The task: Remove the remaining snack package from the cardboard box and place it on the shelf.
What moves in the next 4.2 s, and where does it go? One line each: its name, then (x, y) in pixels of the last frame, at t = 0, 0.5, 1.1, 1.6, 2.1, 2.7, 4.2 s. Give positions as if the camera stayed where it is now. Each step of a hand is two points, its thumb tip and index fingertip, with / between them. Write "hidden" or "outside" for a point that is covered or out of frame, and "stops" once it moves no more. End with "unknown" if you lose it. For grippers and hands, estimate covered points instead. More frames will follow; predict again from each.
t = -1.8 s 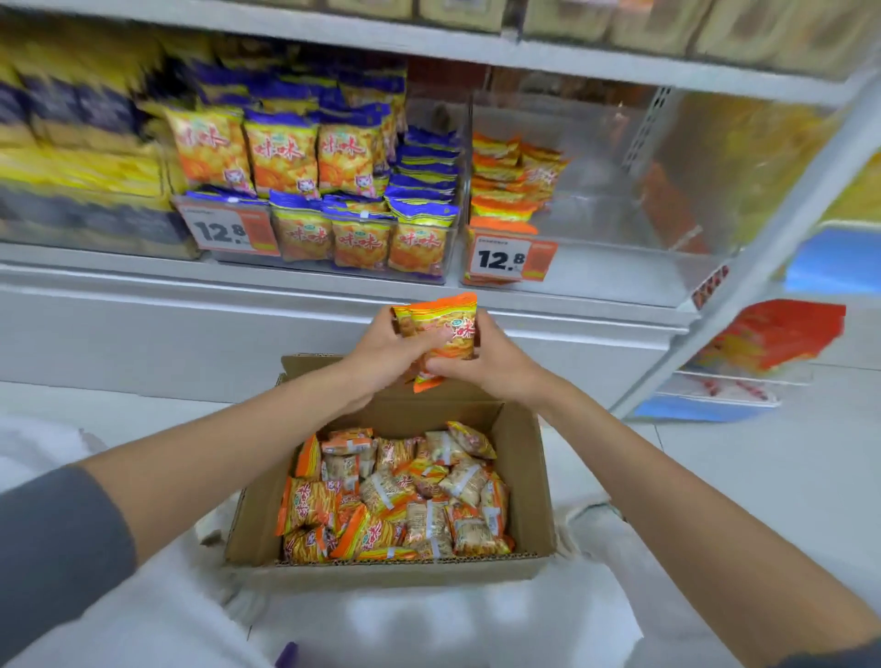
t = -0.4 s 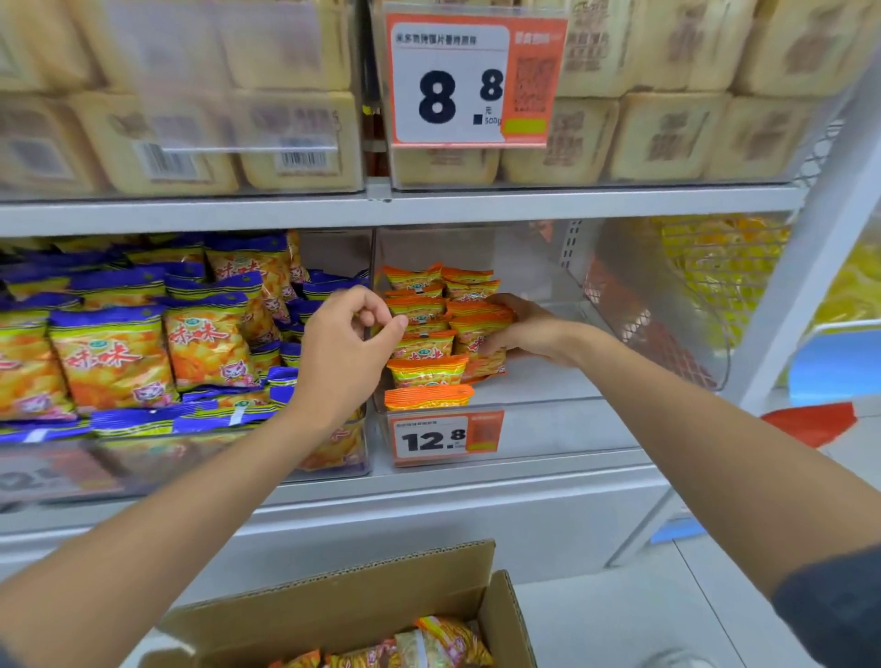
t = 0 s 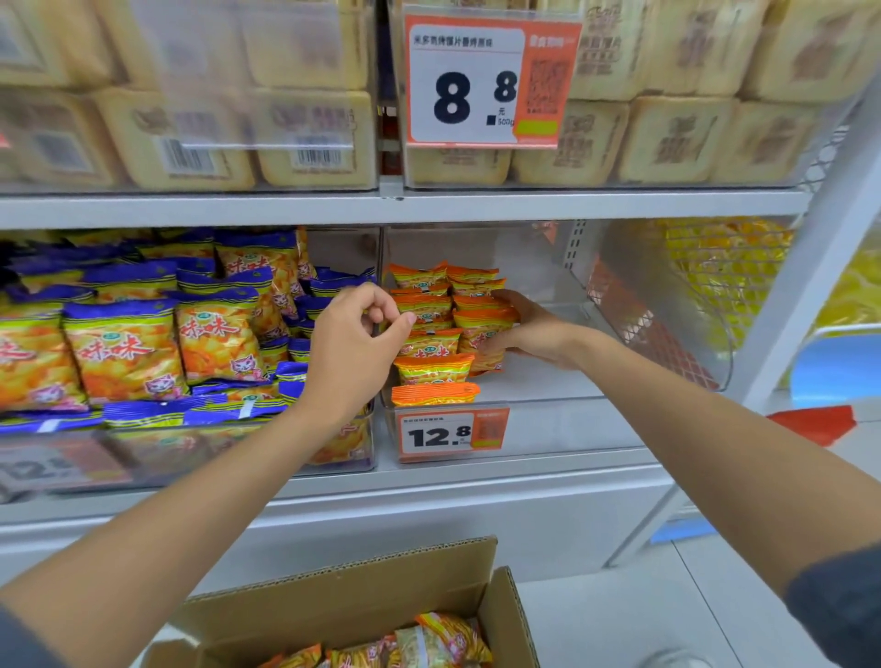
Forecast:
orange snack packet: hidden hidden hidden hidden hidden outside (356, 625)
left hand: (408, 312)/(398, 323) (410, 315)/(398, 325) (408, 314)/(398, 325) (413, 329)/(394, 335) outside outside (368, 590)/(344, 558)
right hand: (479, 354)/(488, 301) (474, 356)/(487, 290) (470, 359)/(488, 293) (490, 340)/(492, 307) outside outside (386, 586)/(383, 540)

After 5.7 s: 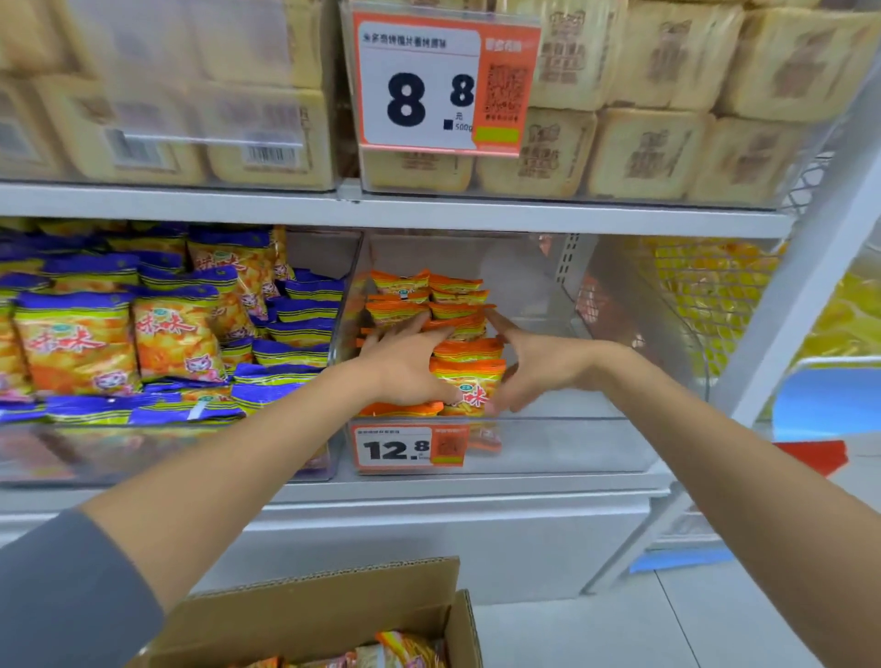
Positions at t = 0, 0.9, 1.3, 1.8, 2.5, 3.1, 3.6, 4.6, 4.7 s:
orange snack packet: hidden hidden hidden outside outside outside outside (510, 339) (505, 363)
orange snack packet: hidden hidden hidden hidden hidden outside outside (614, 330) (615, 330)
left hand: (466, 392)/(455, 318) (338, 553)/(322, 562) outside outside outside outside outside (514, 337)/(505, 314) (511, 359)/(516, 338)
right hand: (485, 412)/(474, 310) (389, 551)/(373, 539) outside outside (276, 651)/outside outside outside/(306, 642) (597, 364)/(619, 305) (597, 359)/(620, 302)

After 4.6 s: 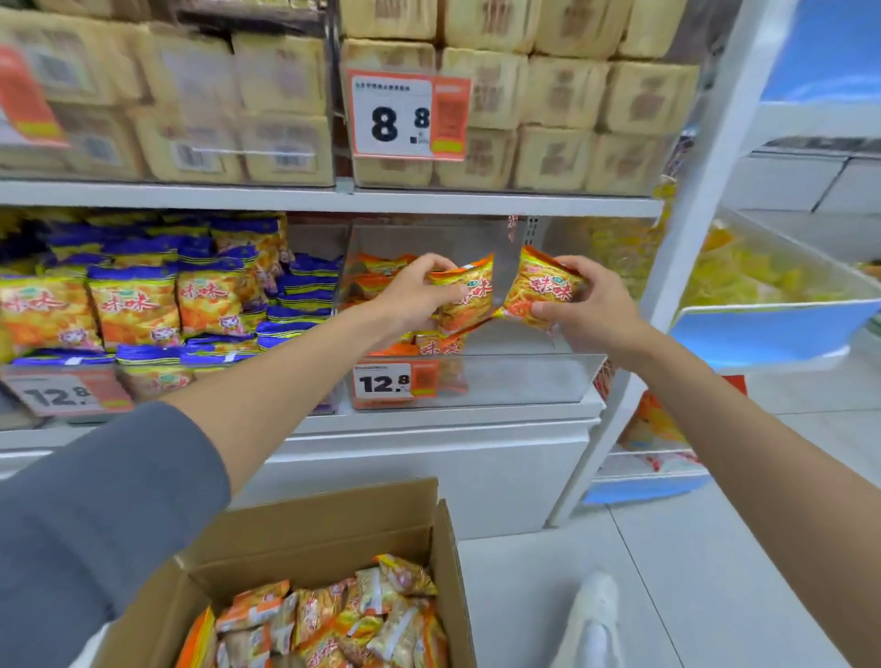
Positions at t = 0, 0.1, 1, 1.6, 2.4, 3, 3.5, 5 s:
orange snack packet: (465, 295) (463, 314) (450, 369) stops
orange snack packet: (541, 288) (544, 289) (522, 299) (479, 285) stops
left hand: (469, 295)/(463, 278) (468, 313)/(472, 297) (437, 281)/(440, 282) (443, 281)/(437, 289) (442, 284)/(439, 283) (423, 318)/(416, 322) (230, 586)/(225, 593) (260, 648)/(264, 619)
right hand: (530, 313)/(545, 270) (532, 311)/(548, 268) (518, 318)/(530, 282) (470, 295)/(502, 258) (473, 295)/(481, 274) (486, 313)/(477, 302) (345, 601)/(339, 600) outside/(367, 621)

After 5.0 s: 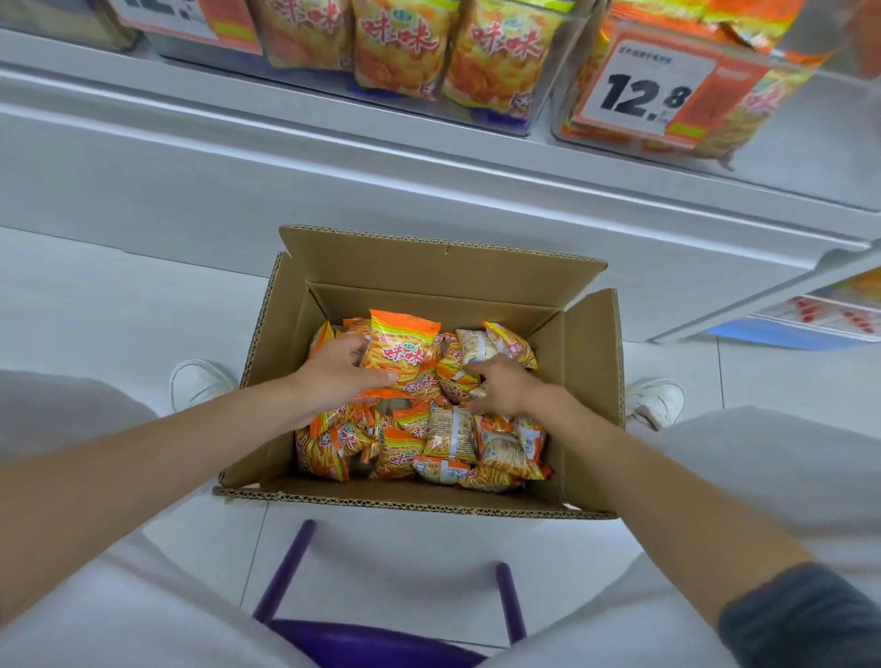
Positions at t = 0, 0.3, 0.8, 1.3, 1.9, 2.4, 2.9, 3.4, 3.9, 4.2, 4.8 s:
orange snack packet: (402, 350) (388, 342) (395, 305) (382, 288) (560, 209) outside outside outside stops
orange snack packet: (461, 384) (479, 373) (461, 312) (423, 263) (556, 240) outside outside outside stops
orange snack packet: hidden hidden hidden hidden hidden hidden hidden hidden hidden (482, 350) (462, 343)
left hand: (398, 374)/(395, 350) (390, 363)/(385, 338) (400, 314)/(387, 288) (376, 243)/(401, 256) (562, 261)/(549, 197) outside outside outside (554, 203)/(550, 200) (393, 329)/(390, 331) (387, 346)/(385, 346)
right hand: (470, 409)/(470, 373) (479, 367)/(480, 351) (471, 277)/(449, 259) (458, 281)/(468, 264) (550, 260)/(535, 217) outside (777, 33)/outside (835, 20)/outside (628, 227)/(621, 207) (497, 356)/(488, 337) (485, 351)/(474, 335)

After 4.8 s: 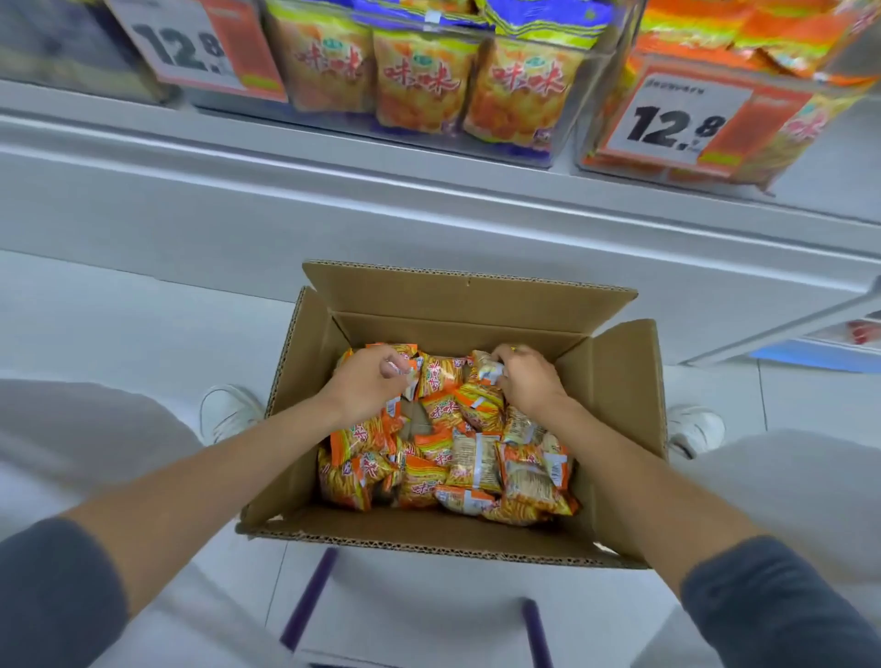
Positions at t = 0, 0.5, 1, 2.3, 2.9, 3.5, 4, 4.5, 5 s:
orange snack packet: (485, 369) (456, 376) (403, 378) outside outside outside stops
orange snack packet: hidden hidden (477, 399) outside (879, 72) (878, 61) stops
orange snack packet: hidden hidden hidden hidden hidden hidden (460, 419) (434, 372) (406, 355)
left hand: (409, 376)/(407, 375) (454, 394)/(449, 362) (400, 365)/(386, 344) outside (818, 10)/outside outside (550, 280)/(525, 294) (367, 348)/(363, 356) (366, 350)/(362, 362)
right hand: (509, 377)/(497, 360) (457, 374)/(457, 354) (484, 422)/(478, 404) outside (843, 114)/(863, 52) (863, 45)/outside (621, 307)/(616, 292) (418, 386)/(420, 362) (441, 366)/(433, 357)

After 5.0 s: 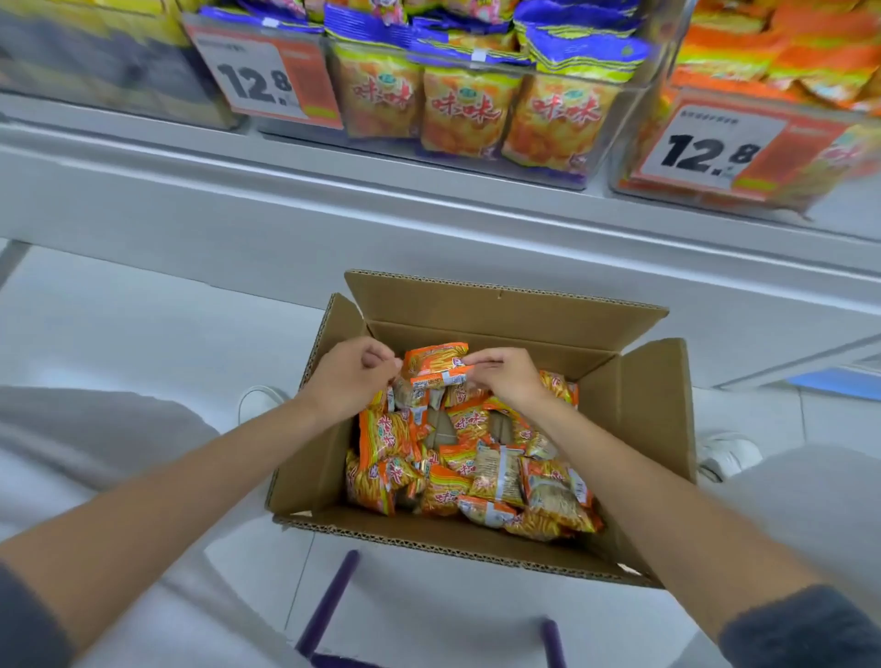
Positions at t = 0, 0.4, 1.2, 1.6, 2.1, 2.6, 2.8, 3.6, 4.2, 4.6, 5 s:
orange snack packet: (438, 365) (456, 391) (428, 390) (462, 378) (722, 218) outside outside outside outside outside hidden
orange snack packet: hidden hidden (493, 429) (521, 386) (723, 222) outside outside outside outside stops
left hand: (400, 358)/(395, 369) (465, 397)/(443, 352) (434, 404)/(424, 377) (474, 367)/(460, 347) (747, 206)/(682, 190) outside outside outside outside (475, 366)/(471, 367) (434, 405)/(432, 407)
right hand: (470, 377)/(463, 368) (481, 401)/(485, 374) (489, 433)/(490, 426) (533, 359)/(530, 375) (746, 268)/(770, 159) outside outside outside outside (565, 382)/(553, 376) (526, 405)/(522, 372)

